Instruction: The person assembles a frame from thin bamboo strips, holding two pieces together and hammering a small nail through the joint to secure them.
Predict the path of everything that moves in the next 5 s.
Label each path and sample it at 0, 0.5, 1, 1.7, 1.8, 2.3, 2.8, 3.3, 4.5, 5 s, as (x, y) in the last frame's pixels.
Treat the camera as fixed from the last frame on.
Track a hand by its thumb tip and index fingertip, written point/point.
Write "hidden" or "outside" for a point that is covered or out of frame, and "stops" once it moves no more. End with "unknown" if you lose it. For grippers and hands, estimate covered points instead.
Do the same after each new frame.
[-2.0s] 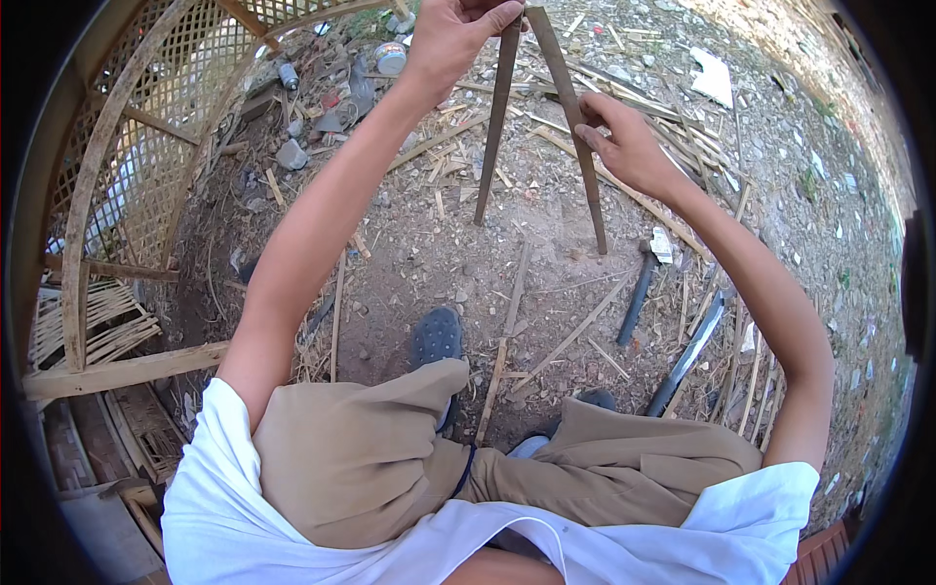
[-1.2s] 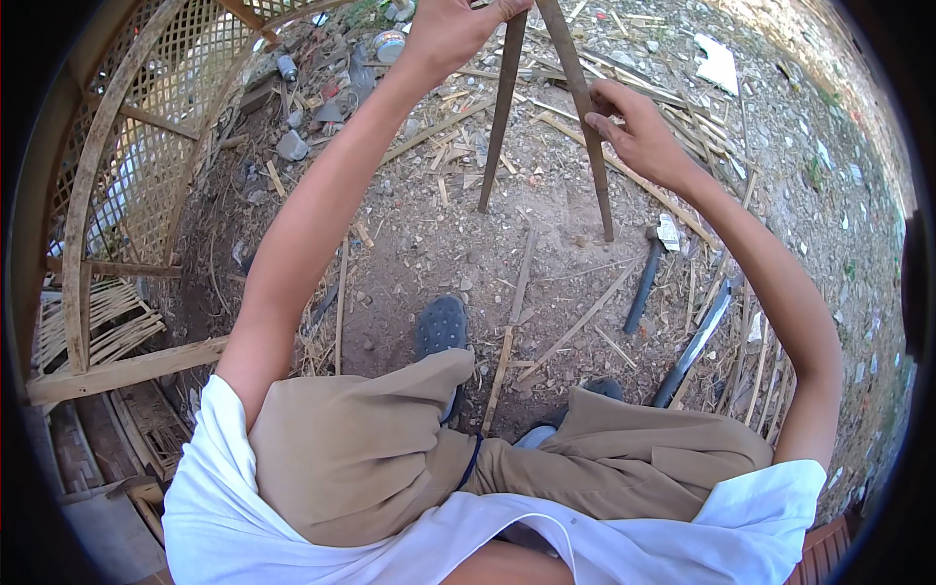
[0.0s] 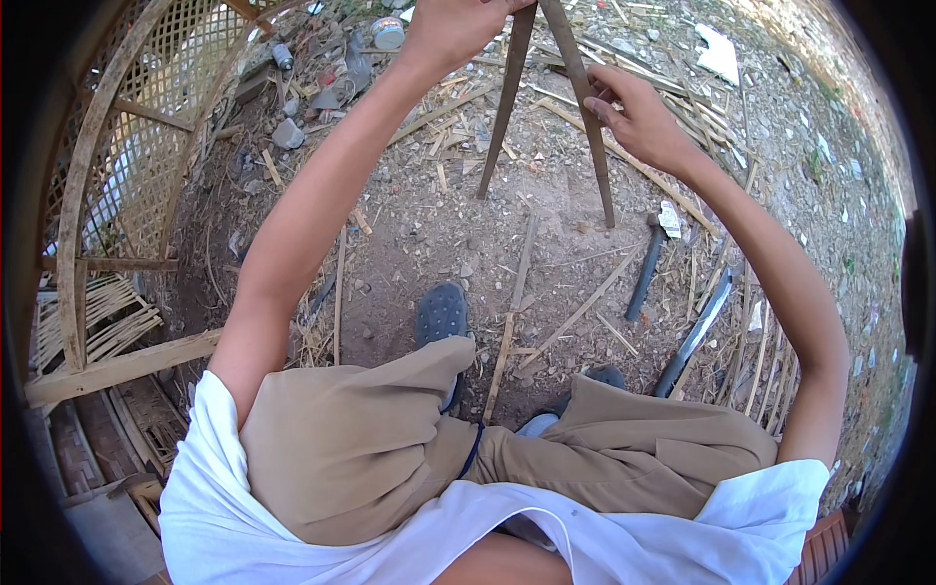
dark bamboo strip: (506, 97) (504, 98) (505, 101) (514, 95) (512, 94) (505, 97) (505, 93) (508, 93) (481, 157) (371, 157)
flat tan bamboo strip: (585, 99) (582, 101) (585, 106) (586, 102) (584, 100) (577, 105) (575, 100) (579, 98) (595, 192) (474, 163)
left hand: outside outside outside outside outside outside (536, 4)/outside (540, 7)/outside outside outside
right hand: (587, 99)/(588, 89) (581, 98)/(582, 89) (584, 102)/(582, 89) (565, 90)/(564, 100) (567, 91)/(565, 105) (560, 98)/(562, 112) (564, 105)/(569, 120) (568, 105)/(571, 119) (562, 111)/(562, 118) (607, 306)/(620, 310)

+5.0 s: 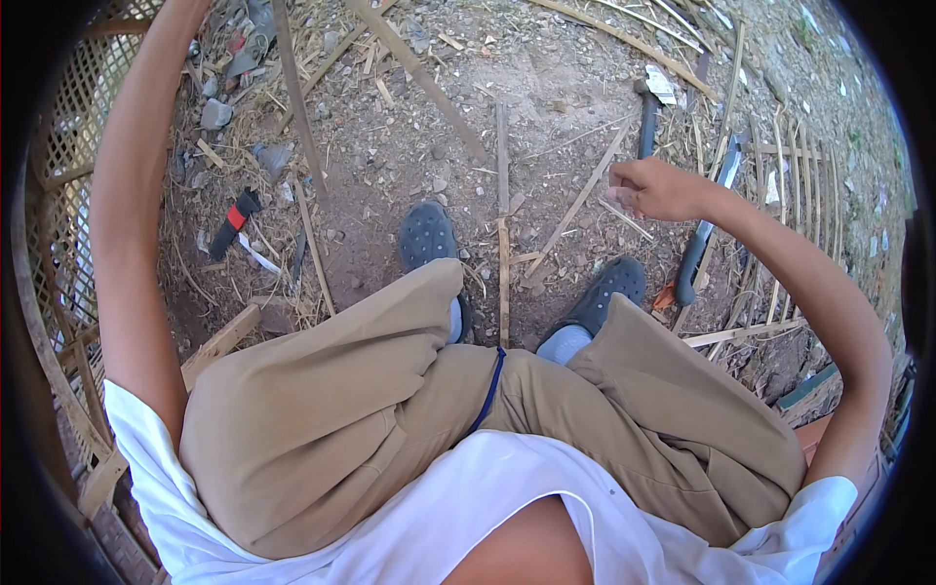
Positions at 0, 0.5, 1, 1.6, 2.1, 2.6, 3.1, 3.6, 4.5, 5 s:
dark bamboo strip: (297, 102) (267, 145) (279, 177) (332, 144) (376, 146) (424, 172) (453, 173) (431, 168) (420, 180) (402, 187)
flat tan bamboo strip: (414, 67) (352, 99) (358, 160) (416, 156) (447, 153) (490, 182) (524, 215) (506, 209) (498, 204) (480, 206)
thin two-tone bamboo strip: (503, 219) (503, 219) (503, 219) (503, 219) (504, 226) (549, 258) (560, 225) stops
left hand: outside (248, 6)/(246, 3) (268, 44)/(261, 39) (341, 16)/(337, 8) (423, 28)/(417, 18) (501, 73)/(494, 61) (558, 99)/(553, 88) (528, 82)/(523, 71) (508, 92)/(501, 79) (479, 92)/(470, 79)
right hand: (608, 191)/(623, 193) (522, 109)/(522, 114) (423, 47)/(414, 40) (438, 28)/(435, 25) (508, 145)/(489, 132) (567, 226)/(560, 213) (583, 155)/(576, 150) (531, 129)/(531, 135) (524, 118)/(519, 121) (541, 66)/(535, 72)

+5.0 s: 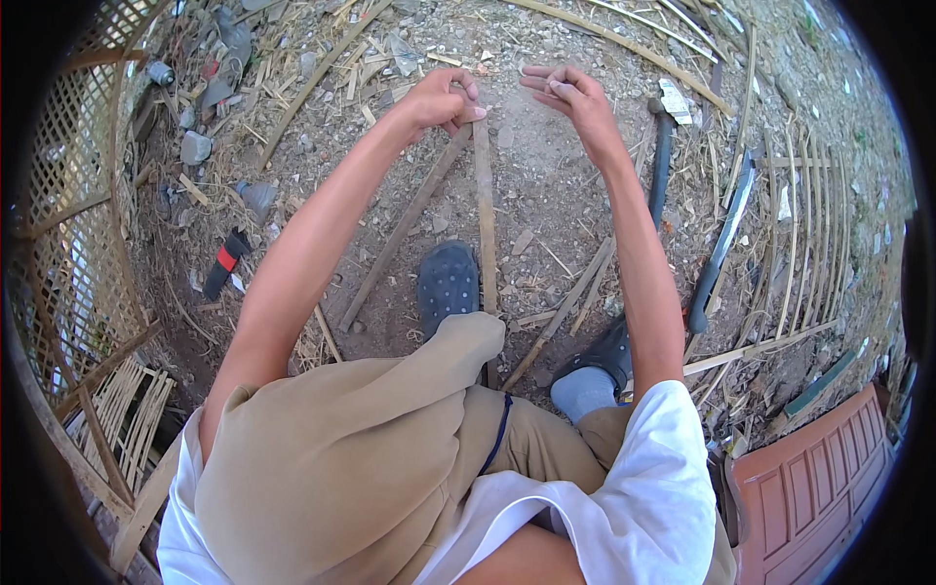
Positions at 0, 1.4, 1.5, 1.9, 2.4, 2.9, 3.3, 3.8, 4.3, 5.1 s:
dark bamboo strip: (402, 224) (452, 210) (456, 206) (451, 201) (435, 211) hidden hidden hidden hidden hidden
flat tan bamboo strip: (487, 241) (538, 251) (542, 248) (531, 247) stops
small metal nail: hidden (602, 132) (597, 133) (550, 139) (542, 138) hidden hidden hidden hidden hidden
left hand: (481, 114)/(471, 100) (567, 119)/(560, 104) (574, 117)/(567, 99) (554, 107)/(547, 87) (529, 128)/(542, 94) (522, 129)/(537, 98) (522, 130)/(539, 102) stops
right hand: (551, 84)/(545, 92) (611, 133)/(608, 128) (597, 137)/(596, 133) (549, 145)/(553, 137) stops

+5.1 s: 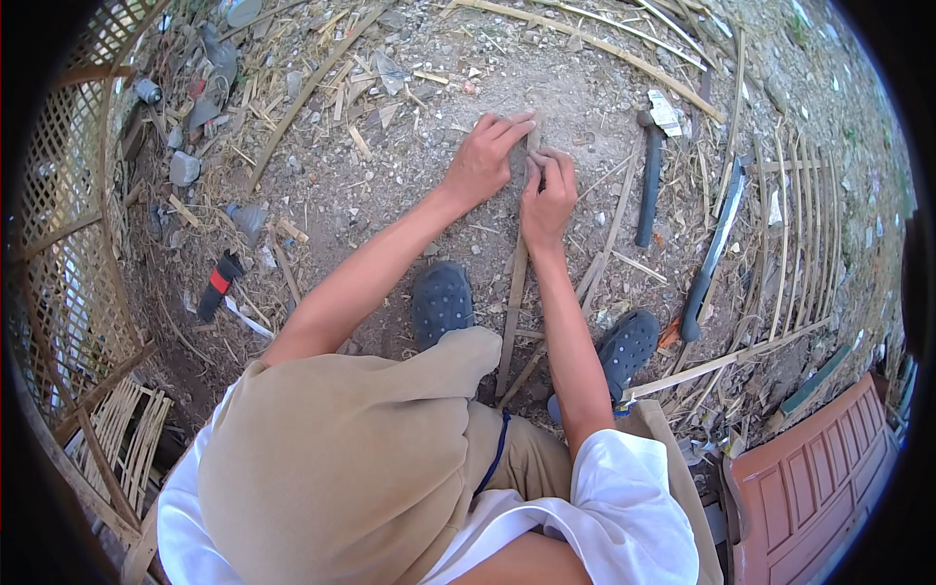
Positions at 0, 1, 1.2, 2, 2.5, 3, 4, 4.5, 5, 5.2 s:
left hand: (505, 149)/(529, 124) (528, 137)/(536, 117) (531, 133)/(528, 100) (535, 129)/(535, 105) (536, 132)/(532, 108) (534, 122)/(531, 109) stops
right hand: (534, 162)/(537, 155) (538, 163)/(541, 157) (551, 148)/(554, 139) (549, 121)/(550, 109) (548, 121)/(553, 109) (546, 120)/(550, 110) (545, 121)/(550, 108) (545, 119)/(549, 110) (533, 144)/(547, 127) (528, 147)/(542, 134)

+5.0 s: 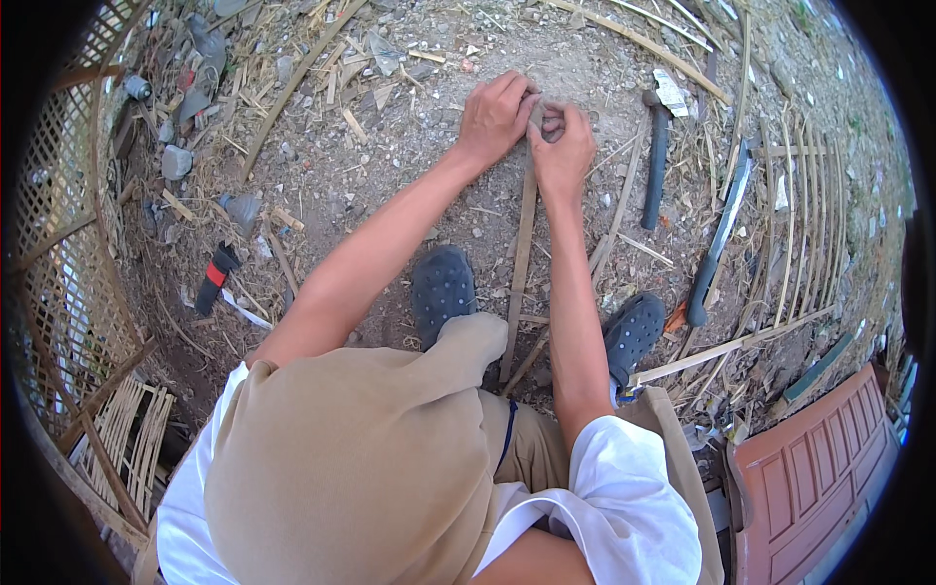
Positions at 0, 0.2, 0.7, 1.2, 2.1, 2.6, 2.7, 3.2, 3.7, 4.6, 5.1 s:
hammer with blue-grey handle: (657, 159) (657, 159) (657, 159) (657, 159) (657, 159) (657, 159) (657, 159) (657, 159) (655, 152) (581, 127) (604, 119)
right hand: (535, 124)/(549, 106) (530, 127)/(544, 113) (527, 134)/(540, 119) (527, 130)/(537, 122) (527, 132)/(538, 123) (528, 132)/(540, 121) (529, 134)/(541, 120) (635, 150)/(637, 144) (641, 185)/(664, 180) (569, 164)/(579, 155) (600, 150)/(604, 157)

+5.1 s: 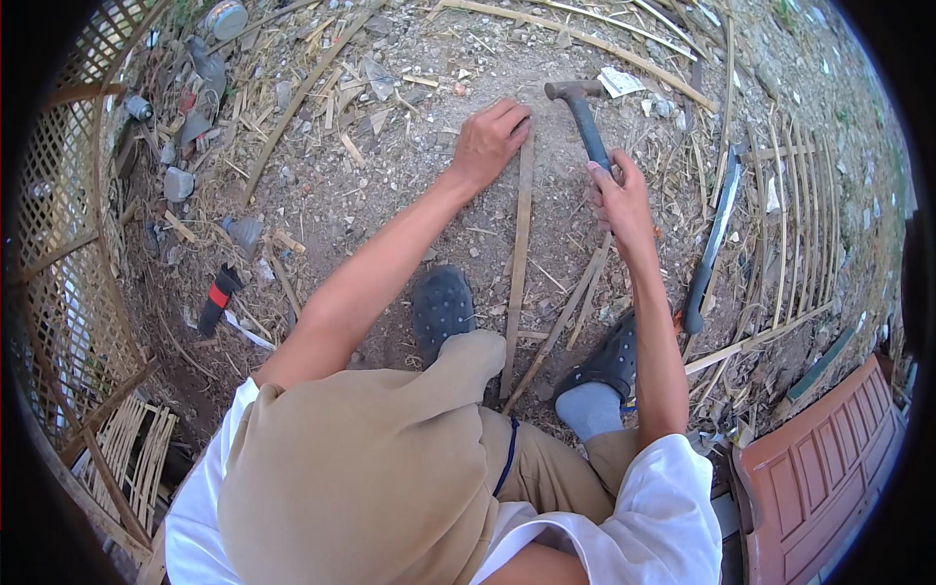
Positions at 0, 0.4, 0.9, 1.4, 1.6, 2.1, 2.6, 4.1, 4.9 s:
hammer with blue-grey handle: (591, 136) (583, 174) (574, 158) (569, 160) (569, 162) (586, 153) (555, 160) (518, 143) (552, 150)
small metal nail: hidden hidden (507, 97) (527, 109) (528, 110) (519, 106) (510, 103) hidden hidden
left hand: (527, 126)/(527, 113) (523, 119)/(522, 109) (506, 108)/(501, 100) (526, 116)/(523, 106) (527, 118)/(525, 107) (529, 119)/(527, 107) (511, 111)/(508, 100) (507, 137)/(509, 127) (512, 145)/(514, 136)
right hand: (589, 167)/(593, 172) (566, 201)/(587, 210) (518, 186)/(560, 190) (517, 187)/(560, 189) (518, 186)/(559, 188) (567, 178)/(578, 186) (509, 200)/(546, 198) (523, 183)/(544, 159) (513, 186)/(561, 178)

